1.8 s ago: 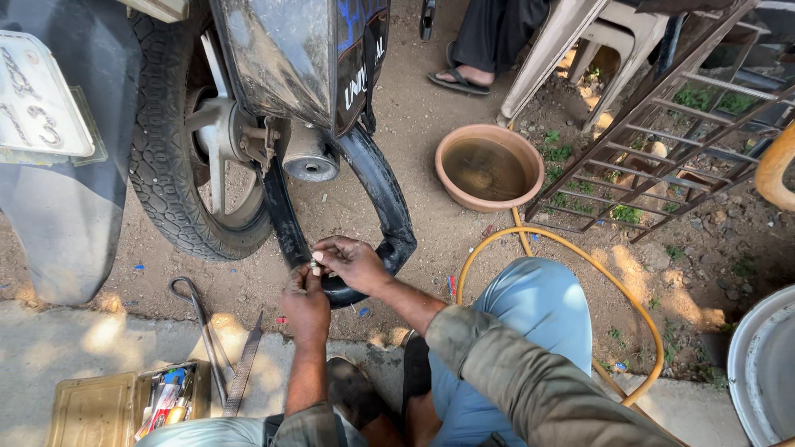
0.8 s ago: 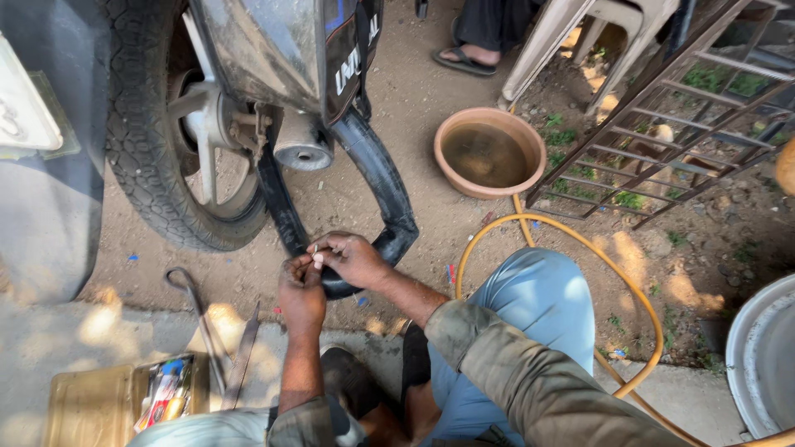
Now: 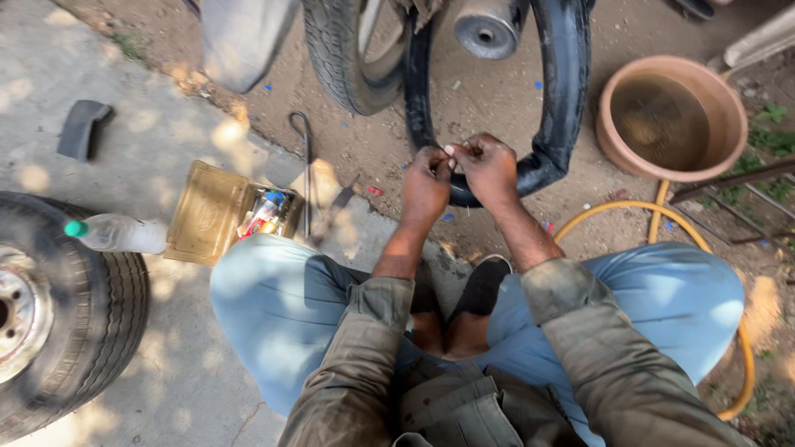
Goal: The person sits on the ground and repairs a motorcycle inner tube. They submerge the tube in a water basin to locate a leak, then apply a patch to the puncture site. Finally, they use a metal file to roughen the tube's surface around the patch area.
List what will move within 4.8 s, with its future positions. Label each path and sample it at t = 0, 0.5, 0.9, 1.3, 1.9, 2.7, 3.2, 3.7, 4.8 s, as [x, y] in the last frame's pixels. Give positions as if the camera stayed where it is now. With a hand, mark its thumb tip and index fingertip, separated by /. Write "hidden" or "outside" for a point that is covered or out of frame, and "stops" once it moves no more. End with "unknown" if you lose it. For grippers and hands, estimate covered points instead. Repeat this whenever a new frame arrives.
black rubber inner tube: [462, 192] [451, 208] stops
right hand: [451, 151]/[460, 156] [446, 167]/[449, 138] [452, 158]/[454, 157] [449, 159]/[444, 150] [449, 159]/[449, 153] [448, 160]/[444, 153] [445, 164]/[443, 156] [449, 162]/[447, 154] [450, 159]/[444, 154]

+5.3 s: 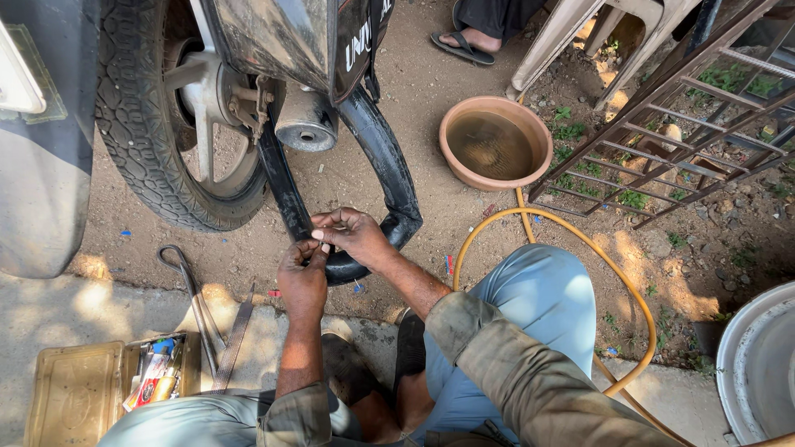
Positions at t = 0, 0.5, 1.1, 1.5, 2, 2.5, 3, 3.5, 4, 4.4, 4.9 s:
black rubber inner tube: [344, 271] [346, 277] [359, 263] [350, 274] [317, 260] [341, 225] [333, 219] [324, 229] [278, 235] [297, 233] [228, 250]
small metal valve key: [322, 241] [323, 238] [344, 234] [331, 265] [316, 300] [303, 331] hidden hidden hidden hidden hidden
left hand: [324, 249]/[320, 245] [325, 253]/[321, 250] [331, 245]/[330, 241] [330, 250]/[323, 238] [305, 245]/[299, 237] [304, 225]/[287, 216] [310, 226]/[292, 213] [255, 220]/[228, 213] [236, 264]/[263, 242] [223, 271]/[245, 261] [183, 250]/[188, 239]
right hand: [320, 235]/[318, 227] [328, 228]/[319, 222] [346, 230]/[342, 229] [336, 248]/[339, 241] [334, 266]/[336, 265] [308, 336]/[301, 334] [293, 338]/[281, 329] [393, 166]/[368, 178] [253, 206]/[235, 185] [292, 215]/[269, 190] [338, 246]/[325, 247]

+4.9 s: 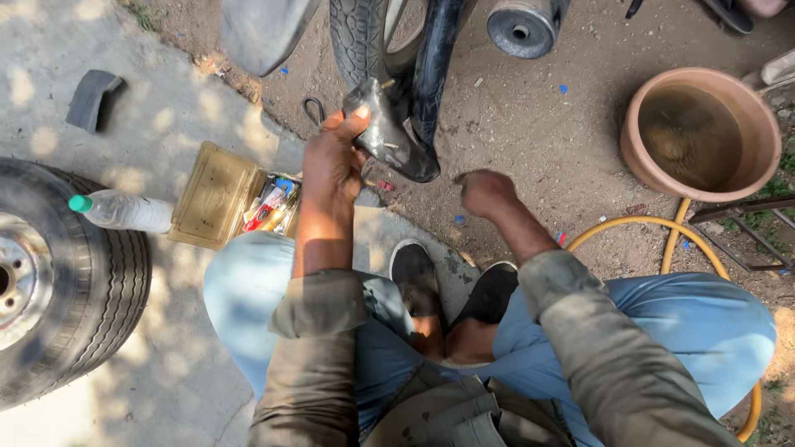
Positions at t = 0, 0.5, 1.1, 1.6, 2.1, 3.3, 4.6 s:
black rubber inner tube: [397, 139] [427, 163] [435, 179] [445, 169] [448, 163] [459, 147] [439, 125]
thin pale matchstick: [389, 145] hidden hidden [429, 161] hidden [481, 156] hidden
left hand: [365, 117]/[371, 109] [402, 141]/[394, 116] [396, 140]/[420, 145] [407, 138]/[428, 130] [417, 140]/[416, 157] [435, 138]/[451, 142] [445, 160]/[444, 179]
right hand: [470, 189]/[455, 183] [462, 128]/[436, 145] [460, 173]/[454, 181] [473, 182]/[469, 187] [465, 185]/[467, 177] [493, 159]/[497, 161] [453, 98]/[454, 75]

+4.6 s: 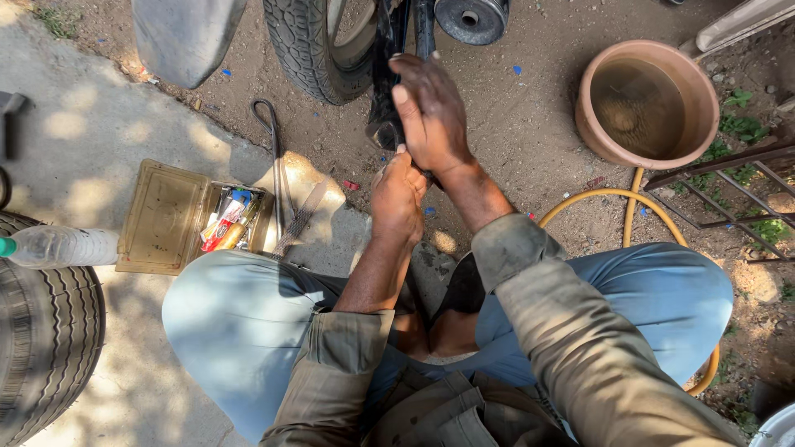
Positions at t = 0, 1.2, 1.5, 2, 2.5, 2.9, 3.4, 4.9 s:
black rubber inner tube: [389, 118] [388, 136] [372, 138] [391, 136] [393, 137] [404, 143] [403, 154] [409, 126]
long flat metal file: [301, 219] [301, 219] [272, 250] [318, 241] [437, 246] [529, 183] [465, 190] [458, 85]
left hand: [402, 152]/[404, 172] [396, 149]/[410, 162] [382, 161]/[393, 157] [403, 156]/[409, 151] [371, 138]/[386, 145] [385, 165]/[370, 162] [395, 175]/[390, 158] [359, 127]/[399, 128]
right hand: [397, 89]/[396, 63] [326, 223]/[326, 219] [306, 227]/[303, 224] [359, 229]/[355, 225] [457, 242]/[456, 251] [534, 242]/[528, 254] [502, 259]/[498, 264] [473, 184]/[486, 194]

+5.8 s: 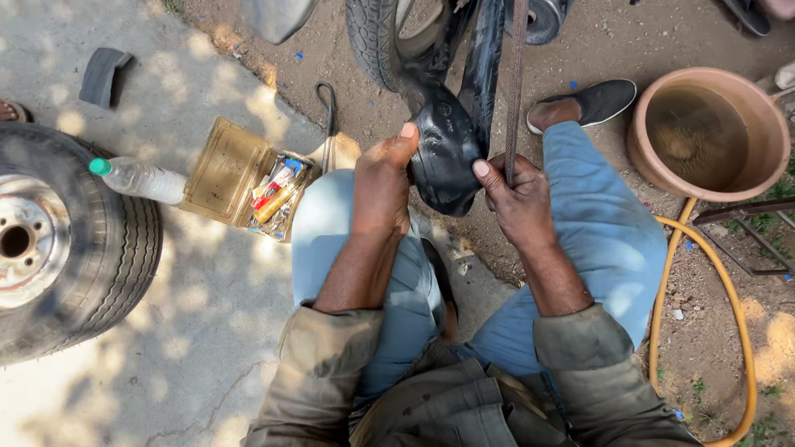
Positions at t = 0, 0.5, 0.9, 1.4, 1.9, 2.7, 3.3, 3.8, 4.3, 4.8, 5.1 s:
black rubber inner tube: [443, 149] [439, 123] [438, 103] [425, 114] [414, 129] [428, 126] [427, 123] [426, 123] [426, 132] [429, 139] [427, 132]
long flat metal file: [515, 87] [505, 89] [494, 121] [457, 129] [446, 148] [471, 192] [459, 210] [461, 200] [456, 180] [464, 149] [438, 120]
left hand: [411, 132]/[426, 141] [404, 130]/[417, 129] [440, 160]/[427, 104] [433, 158]/[418, 118] [418, 159]/[416, 132] [430, 167]/[421, 147] [424, 168]/[421, 150] [430, 167]/[430, 145] [429, 169]/[428, 144] [430, 176]/[431, 153] [434, 177]/[433, 164]
right hand: [478, 169]/[485, 182] [525, 173]/[505, 172] [516, 195]/[501, 188] [493, 203]/[489, 183] [471, 232]/[477, 201] [492, 266]/[499, 234] [475, 274]/[481, 240] [481, 268]/[487, 236] [479, 251]/[486, 221] [482, 233]/[490, 205] [459, 220]/[468, 190]

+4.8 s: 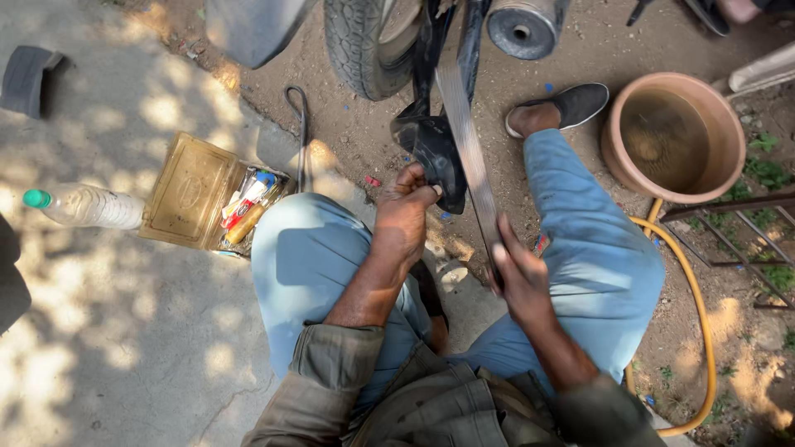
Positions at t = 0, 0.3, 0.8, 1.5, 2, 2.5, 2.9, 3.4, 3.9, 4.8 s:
long flat metal file: [471, 159] [442, 129] [456, 168] [454, 86] [444, 113] [456, 166] [468, 204] [470, 171] [453, 112] [444, 132]
right hand: [495, 248]/[499, 216] [470, 234]/[476, 201] [476, 260]/[481, 227] [472, 190]/[478, 159] [470, 221]/[478, 187] [477, 257]/[484, 223] [492, 273]/[497, 240] [491, 252]/[497, 220] [482, 218]/[490, 185] [466, 237]/[474, 206]

